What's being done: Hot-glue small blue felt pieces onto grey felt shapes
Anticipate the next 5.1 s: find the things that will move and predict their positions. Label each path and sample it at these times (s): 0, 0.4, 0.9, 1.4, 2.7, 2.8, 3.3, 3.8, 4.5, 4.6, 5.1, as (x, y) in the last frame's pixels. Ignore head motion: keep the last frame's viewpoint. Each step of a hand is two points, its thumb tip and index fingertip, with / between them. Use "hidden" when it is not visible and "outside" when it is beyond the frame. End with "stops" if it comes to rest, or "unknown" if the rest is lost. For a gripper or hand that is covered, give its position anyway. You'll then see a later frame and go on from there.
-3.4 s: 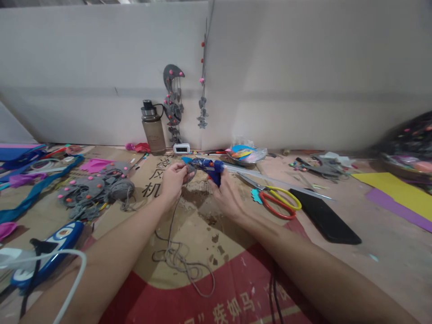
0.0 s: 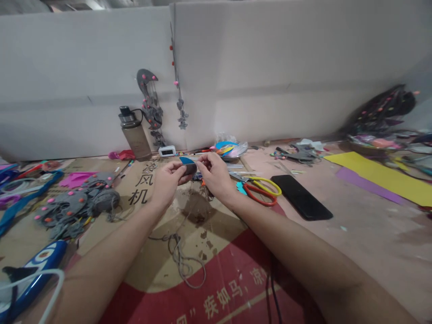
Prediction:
blue crescent wrapped in grey yarn: (190, 167) (192, 168) (193, 170) (194, 176) (192, 179) (192, 179) (191, 179) (193, 176) (193, 179) (192, 179) (196, 167)
left hand: (189, 166)/(186, 165) (190, 167)/(186, 166) (190, 167)/(188, 167) (188, 170)/(187, 170) (185, 173)/(186, 172) (185, 173)/(186, 172) (185, 172)/(186, 170) (188, 171)/(189, 169) (190, 170)/(190, 170) (192, 169)/(188, 170) (198, 170)/(199, 166)
right hand: (199, 162)/(198, 164) (200, 163)/(199, 165) (198, 162)/(199, 167) (196, 168)/(202, 170) (195, 174)/(198, 172) (195, 174)/(198, 172) (192, 175)/(194, 172) (198, 170)/(201, 169) (195, 173)/(197, 172) (195, 172)/(197, 171) (199, 170)/(194, 170)

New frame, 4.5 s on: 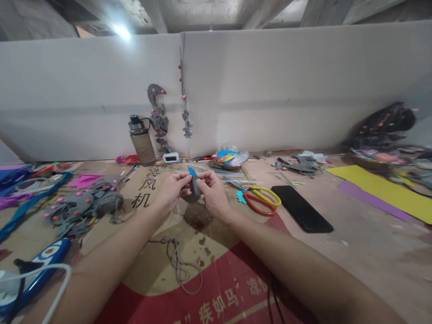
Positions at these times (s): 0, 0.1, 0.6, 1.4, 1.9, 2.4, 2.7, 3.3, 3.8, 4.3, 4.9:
blue hot glue gun: (200, 187) (200, 187) (200, 187) (200, 187) (200, 187) (200, 187) (200, 187) (211, 165) (196, 175) stops
blue crescent wrapped in grey yarn: (194, 184) (194, 185) (198, 174) (196, 174) (150, 159) (126, 153) (141, 154) (164, 164) (178, 176) stops
long grey yarn strand: (177, 257) (177, 257) (178, 255) (177, 256) (195, 236) (123, 269) (143, 264) (144, 258) (149, 264) stops
left hand: (192, 176)/(192, 177) (194, 175)/(191, 176) (200, 176)/(201, 173) (194, 172)/(195, 172) (146, 155)/(147, 156) (119, 151)/(118, 151) (135, 152)/(136, 151) (161, 160)/(160, 159) (178, 174)/(175, 175) stops
right hand: (197, 179)/(199, 178) (197, 178)/(199, 178) (200, 176)/(196, 176) (197, 177)/(193, 178) (180, 193)/(173, 197) unknown

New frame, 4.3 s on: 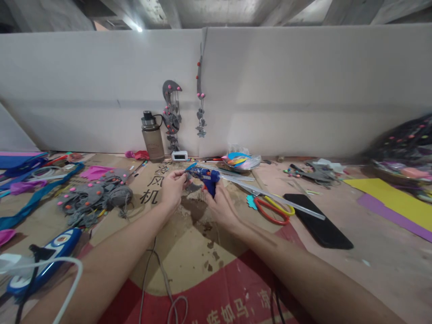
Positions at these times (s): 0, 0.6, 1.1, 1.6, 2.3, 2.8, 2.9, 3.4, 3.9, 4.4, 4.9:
blue hot glue gun: (209, 177) (210, 176) (212, 174) (219, 180) (230, 188) stops
blue crescent wrapped in grey yarn: (188, 175) (188, 173) (188, 174) (185, 171) (199, 172) (200, 174) (201, 174) stops
long grey yarn strand: (155, 261) (155, 260) (155, 260) (155, 262) (161, 267) (163, 272) stops
left hand: (189, 172)/(185, 172) (188, 172)/(185, 172) (187, 171)/(184, 172) (184, 170)/(181, 170) (198, 173)/(195, 170) (199, 174)/(196, 172) (201, 175)/(197, 173) (202, 176)/(202, 173) (201, 175)/(200, 172) stops

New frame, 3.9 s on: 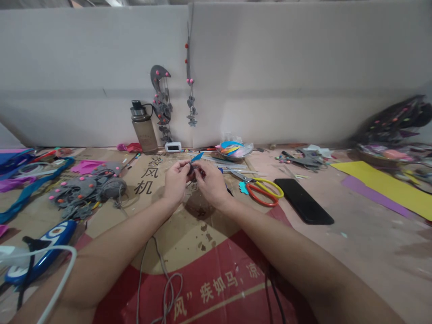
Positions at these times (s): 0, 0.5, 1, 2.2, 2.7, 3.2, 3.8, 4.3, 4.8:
left hand: (192, 164)/(191, 161) (191, 161)/(192, 162) (191, 161)/(190, 163) (194, 164)/(193, 165) (193, 165)/(193, 165) (194, 165)/(195, 165) (202, 171)/(197, 165) (192, 162)/(192, 162) (193, 163)/(191, 161)
right hand: (197, 170)/(190, 166) (200, 171)/(190, 165) (200, 172)/(190, 166) (206, 162)/(205, 164) (204, 163)/(207, 167) (204, 164)/(207, 168) (203, 165)/(201, 169) (197, 167)/(191, 167) (204, 164)/(204, 161)

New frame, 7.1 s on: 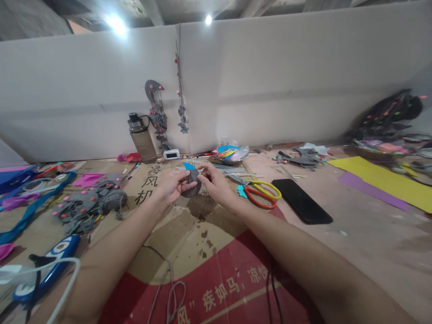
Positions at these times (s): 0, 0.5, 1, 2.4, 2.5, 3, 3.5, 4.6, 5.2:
blue hot glue gun: hidden hidden hidden (246, 190) (246, 190) (218, 175) (210, 171) hidden (205, 174)
blue crescent wrapped in grey yarn: (192, 176) (193, 177) (193, 177) (165, 175) (163, 175) (162, 172) (170, 175) (190, 171) (186, 171)
long grey yarn strand: (169, 268) (169, 268) (169, 267) (216, 278) (184, 241) (177, 247) (176, 249) (187, 242) (186, 240)
right hand: (200, 176)/(196, 169) (200, 177)/(197, 171) (200, 176)/(198, 170) (258, 273)/(250, 260) (214, 178)/(212, 193) unknown

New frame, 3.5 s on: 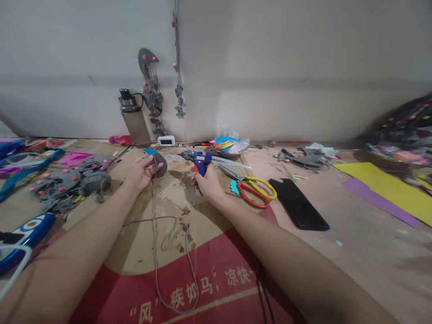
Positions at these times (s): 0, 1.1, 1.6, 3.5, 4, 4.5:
blue hot glue gun: (200, 160) hidden (192, 162) (199, 161) (191, 174) (192, 184)
blue crescent wrapped in grey yarn: (158, 161) (179, 159) (176, 158) (176, 158) (163, 139) (181, 143)
long grey yarn strand: (156, 238) (167, 232) (166, 231) (167, 231) (163, 231) (163, 229)
left hand: (152, 157)/(151, 156) (178, 155)/(174, 157) (178, 157)/(175, 156) (176, 155)/(172, 154) (162, 139)/(158, 139) (179, 147)/(180, 145)

